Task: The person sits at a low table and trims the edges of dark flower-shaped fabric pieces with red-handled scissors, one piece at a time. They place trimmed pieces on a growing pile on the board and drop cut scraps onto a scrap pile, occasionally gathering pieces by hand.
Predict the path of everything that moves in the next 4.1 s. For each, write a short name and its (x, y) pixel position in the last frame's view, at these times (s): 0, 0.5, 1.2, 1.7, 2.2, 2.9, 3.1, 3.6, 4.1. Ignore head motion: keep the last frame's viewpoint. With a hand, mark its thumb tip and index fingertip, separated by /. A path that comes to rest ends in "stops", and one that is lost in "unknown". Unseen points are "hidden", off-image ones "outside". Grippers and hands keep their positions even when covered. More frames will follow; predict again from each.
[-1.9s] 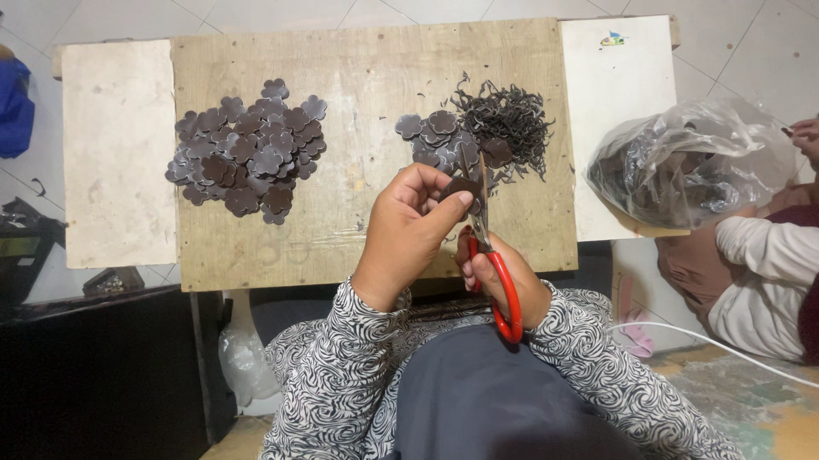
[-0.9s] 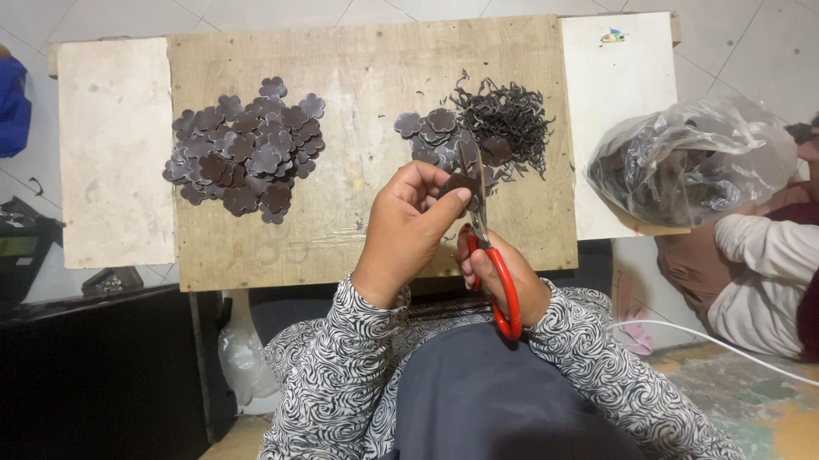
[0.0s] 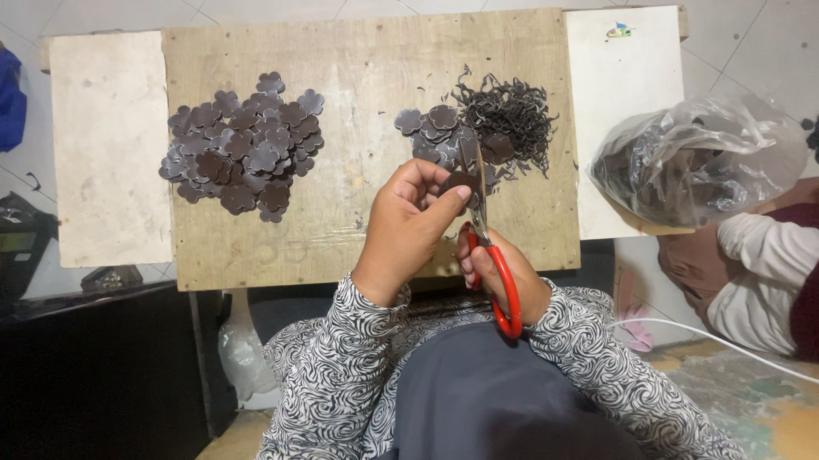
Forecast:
red-handled scissors: (482, 240) (488, 245) (494, 261) (495, 265) (495, 264) (498, 267) (500, 269) (499, 261) (492, 261)
dark flower-shaped fabric piece: (459, 190) (462, 193) (463, 207) (463, 211) (460, 211) (472, 218) (474, 222) (473, 216) (466, 216)
left hand: (464, 192)/(454, 187) (464, 195)/(458, 187) (468, 214)/(459, 203) (467, 218)/(458, 205) (466, 217)/(455, 204) (472, 221)/(466, 217) (473, 227)/(466, 223) (475, 225)/(468, 218) (470, 219)/(470, 210)
right hand: (478, 248)/(462, 257) (488, 257)/(463, 260) (494, 290)/(467, 266) (502, 299)/(464, 268) (499, 288)/(472, 274) (513, 301)/(465, 281) (513, 299)/(465, 283) (510, 281)/(470, 276) (502, 286)/(463, 279)

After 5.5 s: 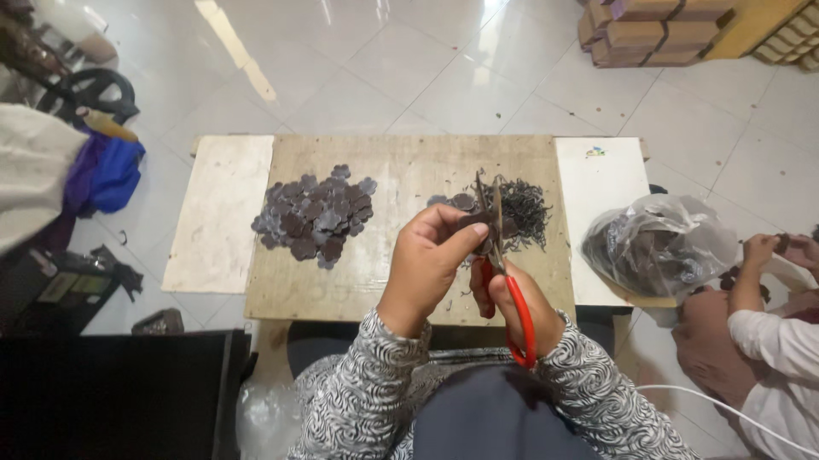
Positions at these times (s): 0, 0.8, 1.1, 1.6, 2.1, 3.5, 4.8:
red-handled scissors: (499, 266) (494, 268) (493, 270) (494, 274) (493, 276) (490, 276) (482, 287)
dark flower-shaped fabric piece: (475, 227) (471, 234) (471, 236) (463, 237) (451, 232) (443, 229) (449, 236)
left hand: (479, 228)/(476, 228) (470, 228)/(469, 229) (468, 228)/(469, 227) (464, 230)/(464, 229) (460, 228)/(459, 225) (455, 230)/(458, 213) (456, 242)/(446, 224)
right hand: (501, 278)/(474, 287) (492, 279)/(476, 291) (494, 282)/(478, 294) (492, 286)/(483, 299) (486, 288)/(485, 302) (492, 289)/(472, 298) (482, 297)/(473, 311)

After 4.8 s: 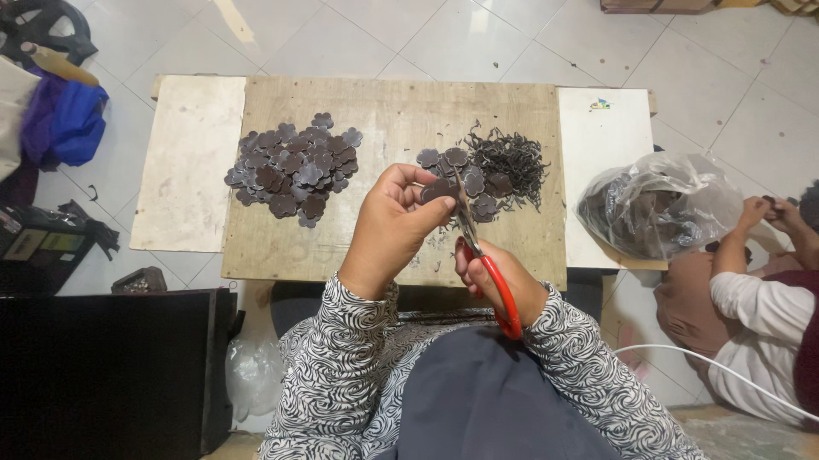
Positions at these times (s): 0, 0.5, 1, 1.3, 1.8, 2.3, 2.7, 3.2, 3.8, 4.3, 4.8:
dark flower-shaped fabric piece: (440, 193) (443, 187) (447, 191) (448, 191) (452, 198) (451, 198) (451, 197) (460, 202) (465, 200) (454, 197) (442, 196)
left hand: (447, 200)/(437, 180) (441, 194)/(429, 176) (442, 197)/(430, 179) (443, 196)/(431, 181) (453, 208)/(447, 199) (454, 205)/(448, 198) (454, 202)/(452, 199) (461, 206)/(458, 206) (465, 206)/(457, 208) (451, 199)/(447, 200) (439, 190)/(437, 193)

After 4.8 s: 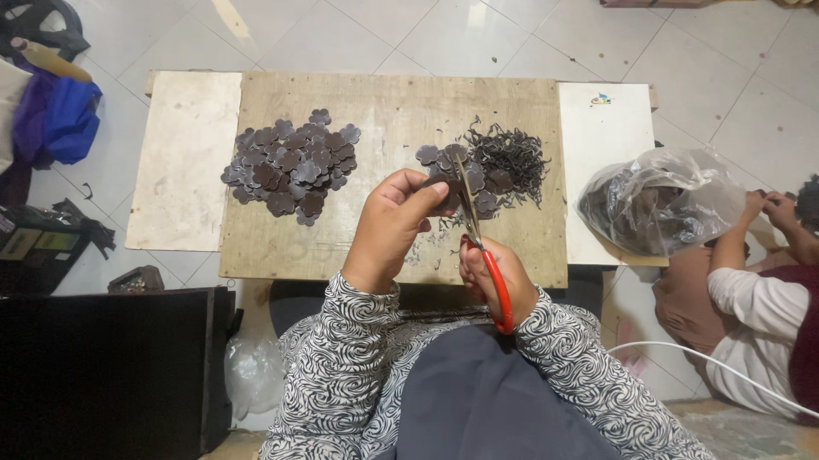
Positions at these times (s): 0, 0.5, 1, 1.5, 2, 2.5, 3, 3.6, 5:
left hand: (440, 187)/(437, 190) (438, 184)/(438, 181) (446, 194)/(447, 194) (452, 194)/(451, 194) (450, 192)/(449, 191) (444, 198)/(436, 178) (442, 199)/(430, 179) (437, 195)/(426, 177) (455, 205)/(454, 202)

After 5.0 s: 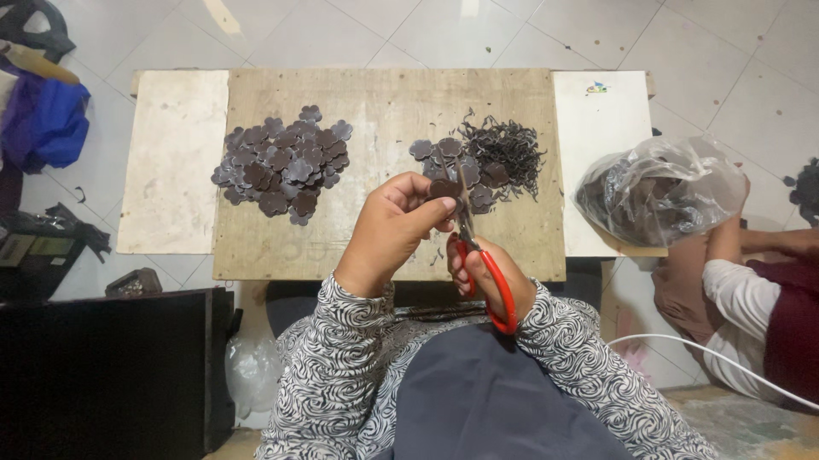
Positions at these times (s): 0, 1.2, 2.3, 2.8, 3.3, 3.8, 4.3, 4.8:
dark flower-shaped fabric piece: (445, 193) (449, 200) (429, 196) (429, 198) (421, 195) stops
left hand: (449, 201)/(448, 198) (458, 206)/(451, 205) (434, 198)/(437, 202) (433, 198)/(436, 204) (430, 194)/(431, 187) (431, 200)/(427, 188) (434, 200)/(427, 187) (428, 199)/(417, 179)

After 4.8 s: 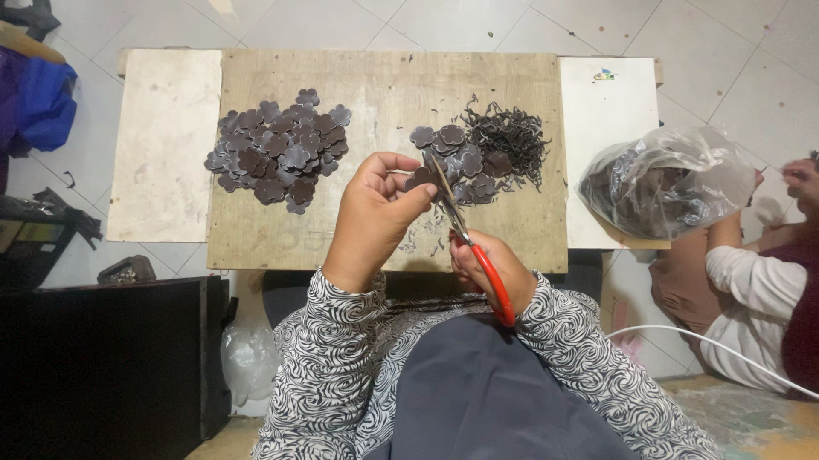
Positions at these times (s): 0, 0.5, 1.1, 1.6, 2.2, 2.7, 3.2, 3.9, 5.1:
dark flower-shaped fabric piece: (424, 183) (422, 178) (427, 183) (428, 184) (438, 190) (441, 196) stops
left hand: (431, 188)/(419, 167) (421, 181)/(409, 157) (428, 187)/(413, 162) (428, 186)/(413, 163) (439, 193)/(435, 184) (441, 195)/(440, 194) stops

